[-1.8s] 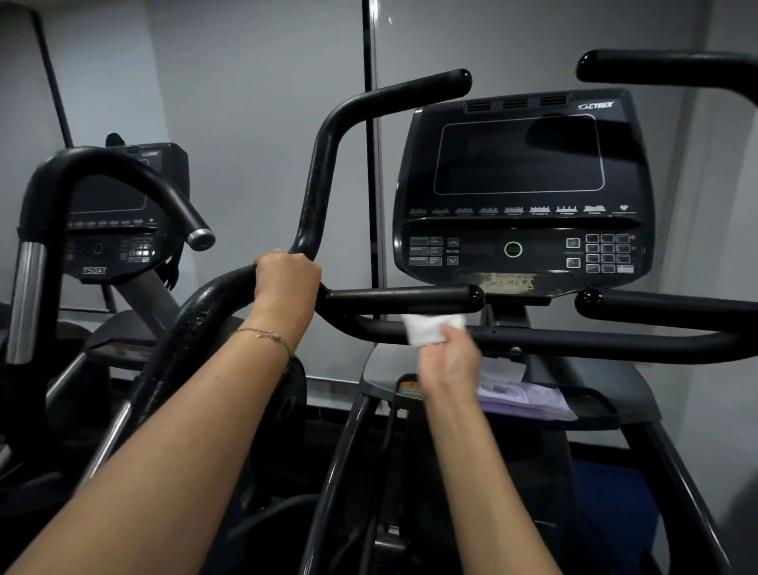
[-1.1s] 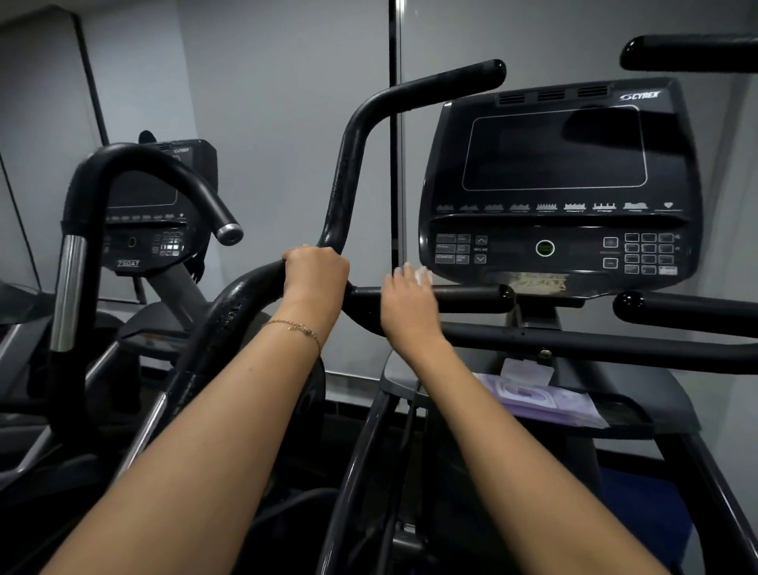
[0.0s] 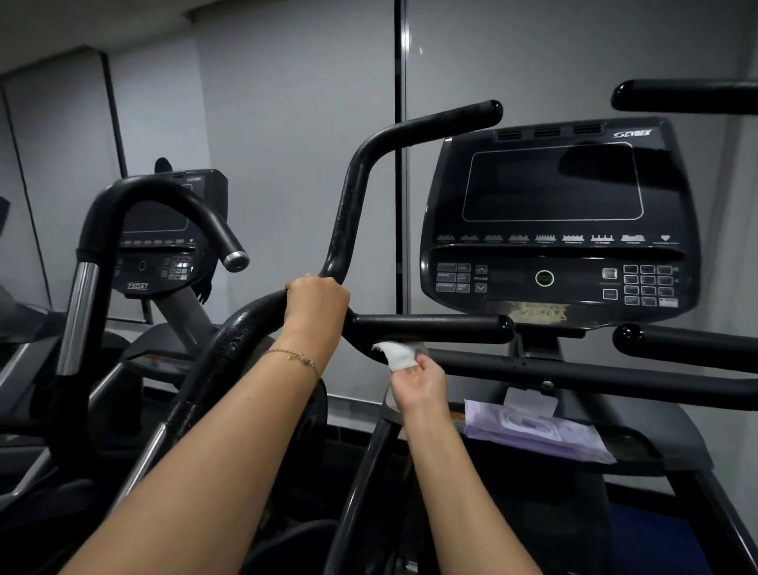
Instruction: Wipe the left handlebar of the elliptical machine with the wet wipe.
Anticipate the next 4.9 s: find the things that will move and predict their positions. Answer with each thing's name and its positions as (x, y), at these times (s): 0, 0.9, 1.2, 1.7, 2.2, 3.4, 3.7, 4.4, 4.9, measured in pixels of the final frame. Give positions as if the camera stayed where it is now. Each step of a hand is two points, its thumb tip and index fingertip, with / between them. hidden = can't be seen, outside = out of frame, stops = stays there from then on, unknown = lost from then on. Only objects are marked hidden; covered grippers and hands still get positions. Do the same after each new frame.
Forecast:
white wet wipe: (399, 354) (545, 310) (550, 218) (459, 106) (458, 108) (430, 142) (411, 154) (390, 128) (437, 133)
left hand: (313, 300)/(320, 297) (322, 296)/(326, 286) (332, 222)/(340, 221) (350, 189)/(350, 153) (349, 183)/(354, 167) (352, 165)/(363, 144) (355, 169)/(359, 154) (362, 172)/(367, 145) (362, 158)/(382, 117)
right hand: (403, 355)/(394, 344) (574, 300)/(542, 287) (571, 202)/(540, 206) (456, 116)/(458, 95) (456, 118)/(446, 88) (428, 148)/(429, 133) (413, 150)/(406, 139) (391, 134)/(389, 133) (434, 121)/(434, 105)

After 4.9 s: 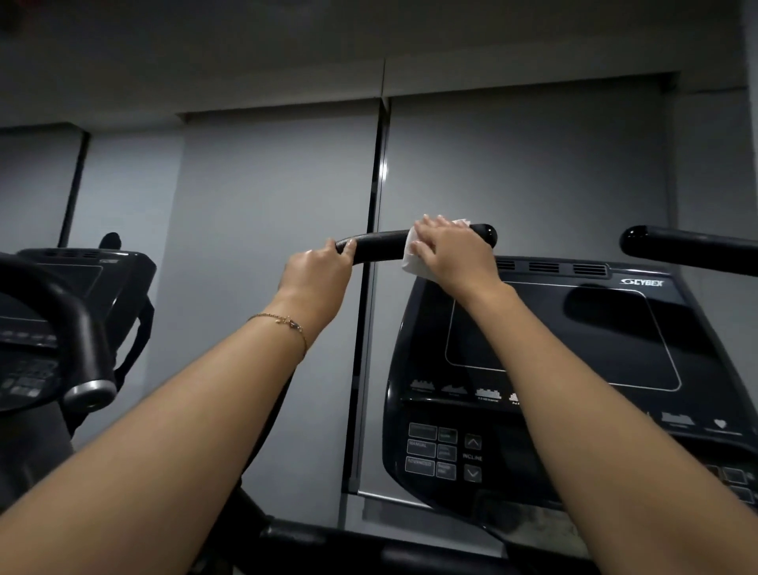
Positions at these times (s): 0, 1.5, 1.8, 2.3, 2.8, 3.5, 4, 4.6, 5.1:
white wet wipe: (418, 251) (478, 264) (441, 239) (278, 222) (298, 242) (324, 266) (299, 293) (268, 327) (300, 347)
left hand: (318, 267)/(352, 224) (319, 261)/(352, 224) (377, 227)/(376, 226) (270, 209)/(276, 233) (349, 228)/(343, 241) (326, 260)/(315, 263) (298, 285)/(301, 281) (292, 301)/(303, 292) (290, 336)/(301, 331)
right hand: (416, 236)/(416, 219) (488, 260)/(492, 253) (459, 228)/(447, 213) (432, 257)/(427, 212) (432, 263)/(424, 211) (425, 270)/(422, 214) (418, 282)/(421, 215) (423, 281)/(420, 219) (299, 343)/(278, 362)

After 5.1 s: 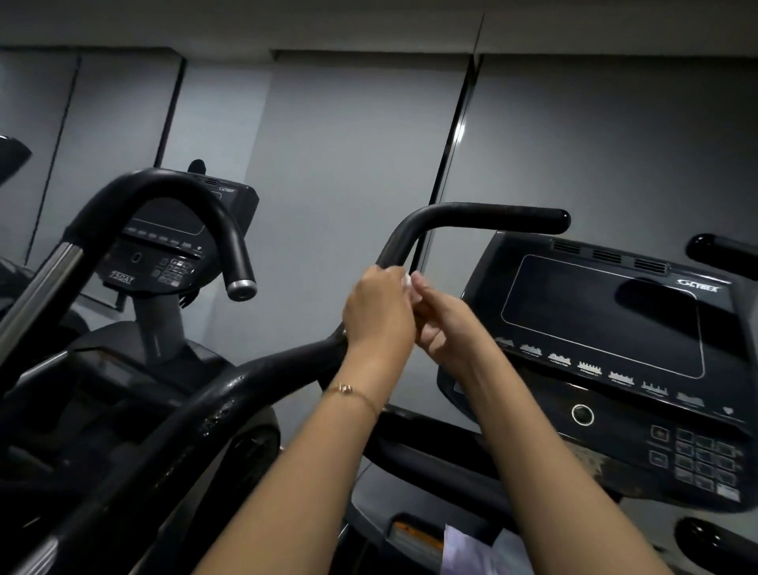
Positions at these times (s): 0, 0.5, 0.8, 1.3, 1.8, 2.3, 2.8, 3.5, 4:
white wet wipe: (407, 282) (362, 292) (364, 279) (345, 309) (336, 342) (316, 350) (307, 347) (165, 429) (110, 468)
left hand: (403, 273)/(407, 271) (341, 356)/(338, 346) (335, 353)/(328, 343) unknown
right hand: (408, 279)/(392, 289) (380, 312)/(367, 298) (376, 295)/(354, 280) (348, 321)/(353, 331) (338, 352)/(324, 341) (324, 353)/(309, 342) (316, 346)/(304, 344) (170, 444)/(185, 439) (130, 507)/(124, 476)

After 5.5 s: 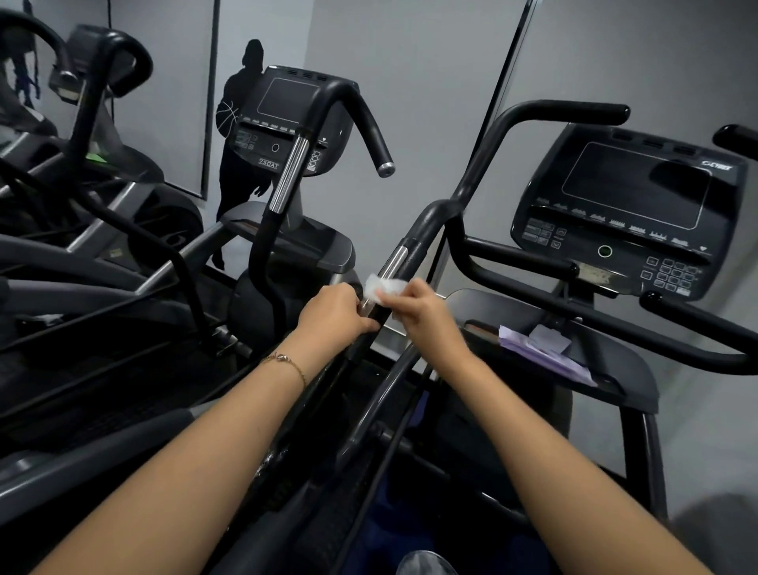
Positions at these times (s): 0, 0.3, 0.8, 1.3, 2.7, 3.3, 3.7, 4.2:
white wet wipe: (384, 289) (381, 291) (368, 317) (333, 360) (287, 430) (256, 459) (236, 486) (175, 556)
left hand: (379, 321)/(357, 316) (378, 320)/(358, 315) (350, 358)/(336, 347) (285, 451)/(274, 434) (247, 502)/(247, 469) outside/(189, 535) (171, 573)/(182, 531) outside
right hand: (387, 302)/(379, 293) (390, 306)/(371, 291) (370, 337)/(353, 319) (339, 375)/(333, 363) (288, 444)/(309, 459) (259, 470)/(268, 471) (238, 502)/(252, 500) outside

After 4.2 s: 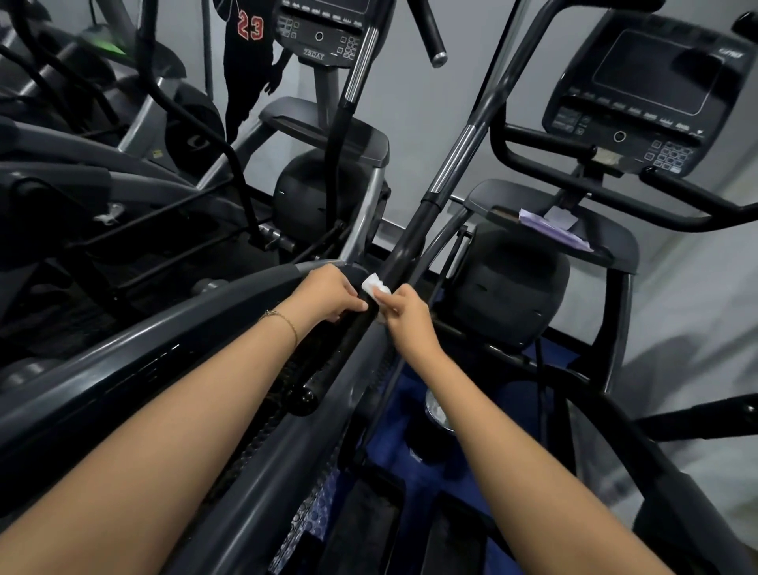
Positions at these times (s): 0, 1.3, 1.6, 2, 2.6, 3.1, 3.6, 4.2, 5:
white wet wipe: (375, 286) (353, 304) (342, 321) (344, 324) (332, 339) (310, 365) (318, 335) (341, 308) (369, 334)
left hand: (366, 306)/(360, 304) (329, 362)/(335, 341) (319, 374)/(326, 355) (317, 394)/(326, 366) (305, 391)/(309, 359) (315, 394)/(331, 365) (314, 387)/(308, 365) (312, 388)/(306, 367) (338, 360)/(332, 333)
right hand: (380, 295)/(383, 301) (356, 315)/(347, 302) (347, 327)/(340, 319) (348, 328)/(341, 325) (343, 350)/(327, 338) (328, 389)/(300, 373) (320, 347)/(330, 348) (352, 311)/(342, 309) (366, 336)/(364, 332)

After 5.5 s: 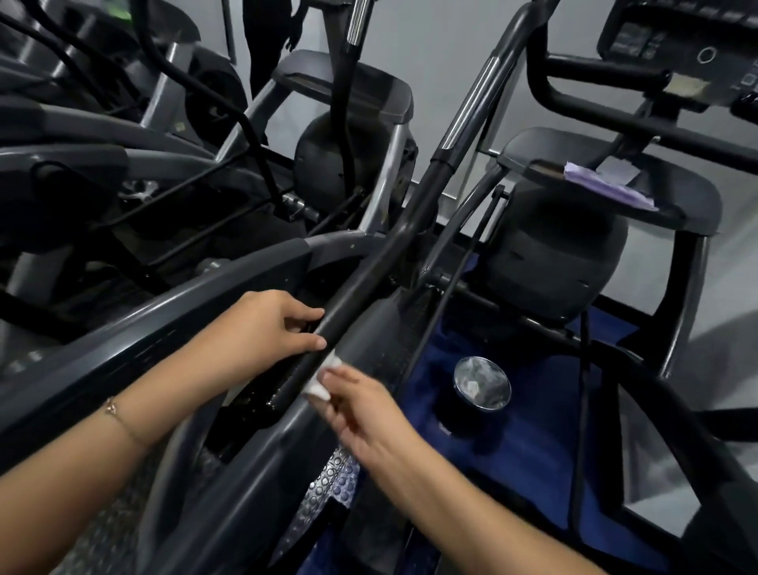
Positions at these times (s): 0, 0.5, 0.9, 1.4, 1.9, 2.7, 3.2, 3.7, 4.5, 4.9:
white wet wipe: (323, 378) (338, 315) (309, 335) (307, 371) (345, 328) (319, 321) (315, 314) (356, 293) (423, 258) (368, 312)
left hand: (327, 338)/(328, 303) (326, 299)/(337, 274) (318, 316)/(312, 273) (322, 321)/(323, 304) (340, 300)/(342, 298) (325, 307)/(327, 333) (337, 322)/(351, 338) (358, 263)/(366, 293) (372, 279)/(362, 257) (372, 281)/(365, 262)
right hand: (317, 379)/(314, 370) (350, 311)/(343, 302) (390, 307)/(347, 283) (376, 301)/(348, 281) (390, 295)/(356, 274) (406, 269)/(372, 253) (404, 273)/(371, 252) (360, 283)/(352, 261) (416, 268)/(414, 250) (347, 320)/(346, 299)

